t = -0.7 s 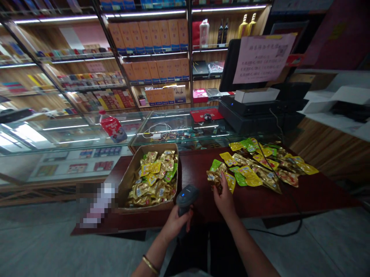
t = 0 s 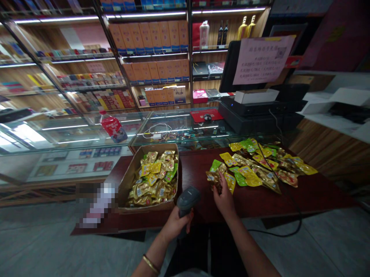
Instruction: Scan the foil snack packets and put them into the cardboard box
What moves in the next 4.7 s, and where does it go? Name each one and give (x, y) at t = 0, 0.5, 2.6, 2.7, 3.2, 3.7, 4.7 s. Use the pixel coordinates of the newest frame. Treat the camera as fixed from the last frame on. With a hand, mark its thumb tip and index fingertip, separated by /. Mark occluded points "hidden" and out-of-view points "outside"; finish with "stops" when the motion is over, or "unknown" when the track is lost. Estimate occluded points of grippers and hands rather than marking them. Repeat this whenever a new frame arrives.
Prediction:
black handheld barcode scanner: (187, 201) (187, 198) (192, 207) (193, 207) (193, 209) (193, 208) (191, 198)
gold foil snack packet: (213, 178) (188, 161) hidden hidden hidden hidden hidden
yellow foil snack packet: (230, 182) (230, 182) (223, 187) (223, 187) (222, 188) (224, 188) (204, 171)
left hand: (194, 213)/(191, 213) (195, 211)/(192, 209) (198, 224)/(194, 221) (198, 225)/(194, 222) (197, 227)/(194, 224) (196, 227)/(194, 224) (198, 210)/(194, 206)
right hand: (215, 186)/(219, 172) (189, 164)/(196, 151) (222, 188)/(228, 176) (221, 189)/(228, 177) (221, 189)/(226, 177) (221, 189)/(226, 179) (203, 171)/(212, 157)

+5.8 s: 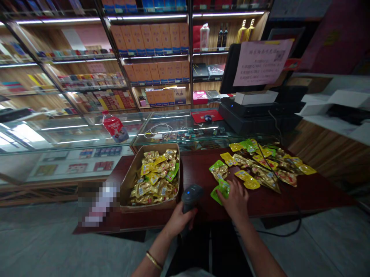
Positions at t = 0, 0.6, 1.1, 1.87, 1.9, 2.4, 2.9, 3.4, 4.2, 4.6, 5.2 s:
black handheld barcode scanner: (191, 197) (196, 203) (194, 204) (193, 205) (193, 205) (193, 205) (193, 205) (200, 205) (207, 197) (210, 196) (209, 201)
left hand: (198, 210)/(195, 207) (202, 220)/(198, 217) (198, 218)/(198, 218) (199, 222)/(196, 219) (199, 222)/(196, 219) (198, 224)/(195, 221) (200, 223)/(196, 219) (207, 220)/(202, 219) (213, 211)/(209, 212) (219, 208)/(213, 209) (217, 217)/(212, 215)
right hand: (220, 189)/(227, 182) (224, 189)/(234, 176) (221, 192)/(225, 182) (222, 192)/(224, 184) (222, 192)/(224, 184) (221, 192)/(223, 183) (221, 192)/(223, 184) (222, 191)/(223, 178) (221, 192)/(223, 179) (223, 192)/(223, 181) (227, 191)/(225, 188)

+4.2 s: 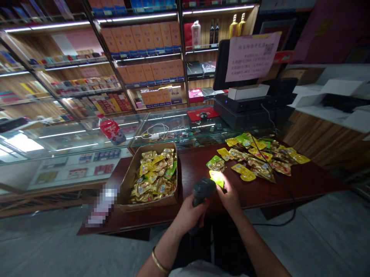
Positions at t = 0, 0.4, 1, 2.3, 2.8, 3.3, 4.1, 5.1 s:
black handheld barcode scanner: (203, 191) (206, 189) (205, 194) (209, 201) (213, 201) (204, 202) (204, 198) (187, 194)
green foil snack packet: (217, 178) (220, 182) (221, 181) (225, 183) (225, 184) (222, 186) (217, 184) (160, 156)
left hand: (209, 204)/(206, 205) (214, 200)/(210, 202) (213, 208)/(208, 208) (217, 214)/(211, 211) (221, 214)/(216, 210) (212, 214)/(208, 212) (212, 209)/(207, 208) (194, 200)/(191, 202)
right hand: (218, 185)/(219, 173) (219, 185)/(219, 175) (223, 184)/(221, 181) (227, 182)/(225, 184) (228, 179)/(225, 183) (229, 180)/(227, 176) (219, 188)/(217, 178) (168, 151)/(170, 144)

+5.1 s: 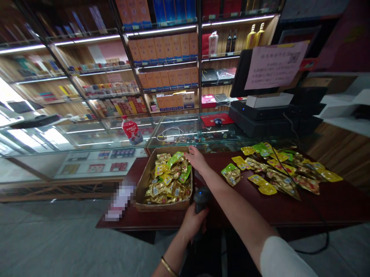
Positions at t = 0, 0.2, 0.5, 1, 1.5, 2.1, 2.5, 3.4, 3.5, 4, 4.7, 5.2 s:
black handheld barcode scanner: (201, 199) (202, 199) (203, 198) (214, 207) (216, 208) (216, 207) (209, 204) (210, 202) (208, 201) (206, 202) (207, 199) (206, 202)
gold foil snack packet: (233, 177) (233, 177) (230, 178) (225, 190) (232, 188) (231, 186) (183, 155) (185, 156) (185, 156) (185, 156) (185, 156) hidden
green foil snack packet: (228, 169) (228, 169) (228, 169) (228, 169) (228, 169) (228, 169) (228, 169) (226, 186) (228, 187) (228, 187) (231, 186) (174, 175)
left hand: (209, 207)/(205, 208) (210, 209)/(206, 211) (212, 209)/(206, 212) (220, 219)/(215, 217) (223, 222)/(218, 216) (222, 222)/(218, 217) (218, 214)/(213, 213) (217, 214)/(212, 214) (216, 213)/(211, 213) (215, 216)/(210, 214) (216, 211)/(211, 214) (215, 211)/(211, 214)
right hand: (183, 154)/(186, 147) (202, 166)/(202, 159) (232, 182)/(234, 175) (230, 187)/(233, 176) (237, 186)/(234, 176) (239, 185)/(236, 176) (190, 154)/(191, 147) (227, 190)/(229, 182) (228, 191)/(230, 180) (228, 191)/(227, 181) (231, 190)/(230, 179) (207, 168)/(208, 157)

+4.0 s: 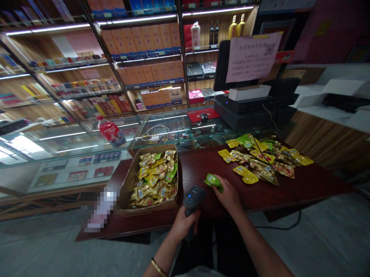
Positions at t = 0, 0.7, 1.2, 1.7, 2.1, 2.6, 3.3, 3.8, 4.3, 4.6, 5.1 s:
green foil snack packet: (213, 182) (216, 181) (157, 176) stops
yellow foil snack packet: (246, 175) (246, 175) (246, 175) (227, 178) (218, 183) (218, 184) (221, 182) (152, 197) stops
yellow foil snack packet: (225, 155) (225, 155) (225, 155) (225, 155) (225, 155) (225, 155) (225, 155) (225, 155) (219, 161) (217, 177) (218, 172)
left hand: (201, 212)/(198, 211) (202, 207)/(198, 210) (202, 207)/(198, 211) (202, 208)/(198, 210) (203, 209)/(199, 210) (201, 210)/(198, 211) (202, 206)/(198, 206) (202, 203)/(197, 205) (201, 203)/(197, 206) (203, 204)/(199, 207) (205, 208)/(201, 207)
right hand: (215, 185)/(213, 176) (218, 184)/(217, 174) (193, 165)/(193, 154) (221, 186)/(217, 179) (221, 186)/(223, 173) (219, 188)/(220, 179) (221, 185)/(225, 175) (182, 171)/(181, 162) (219, 169)/(219, 165) (220, 182)/(219, 174) (223, 180)/(219, 172)

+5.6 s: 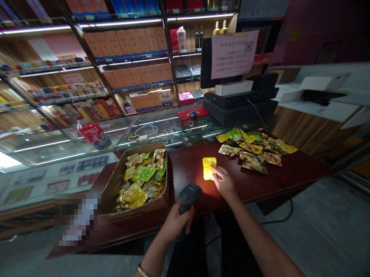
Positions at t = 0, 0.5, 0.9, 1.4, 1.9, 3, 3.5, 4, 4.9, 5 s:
yellow foil snack packet: (209, 168) (207, 169) (205, 172) (207, 171) (206, 172) (150, 162) (123, 185) stops
gold foil snack packet: (228, 150) (228, 150) (228, 150) (228, 150) (228, 150) (228, 150) (224, 151) (204, 174) stops
left hand: (197, 209)/(192, 211) (197, 209)/(193, 211) (196, 205)/(192, 206) (196, 206)/(192, 209) (196, 205)/(193, 206) (193, 201)/(189, 202) (192, 200)/(189, 204) (191, 199)/(189, 201) (191, 203)/(189, 210) (192, 203)/(189, 210)
right hand: (215, 175)/(209, 168) (212, 177)/(207, 169) (209, 180)/(202, 173) (210, 180)/(204, 172) (210, 181)/(204, 174) (156, 170)/(158, 154) (227, 153)/(226, 148) (209, 178)/(206, 174) (212, 179)/(206, 172) (212, 180)/(205, 172)

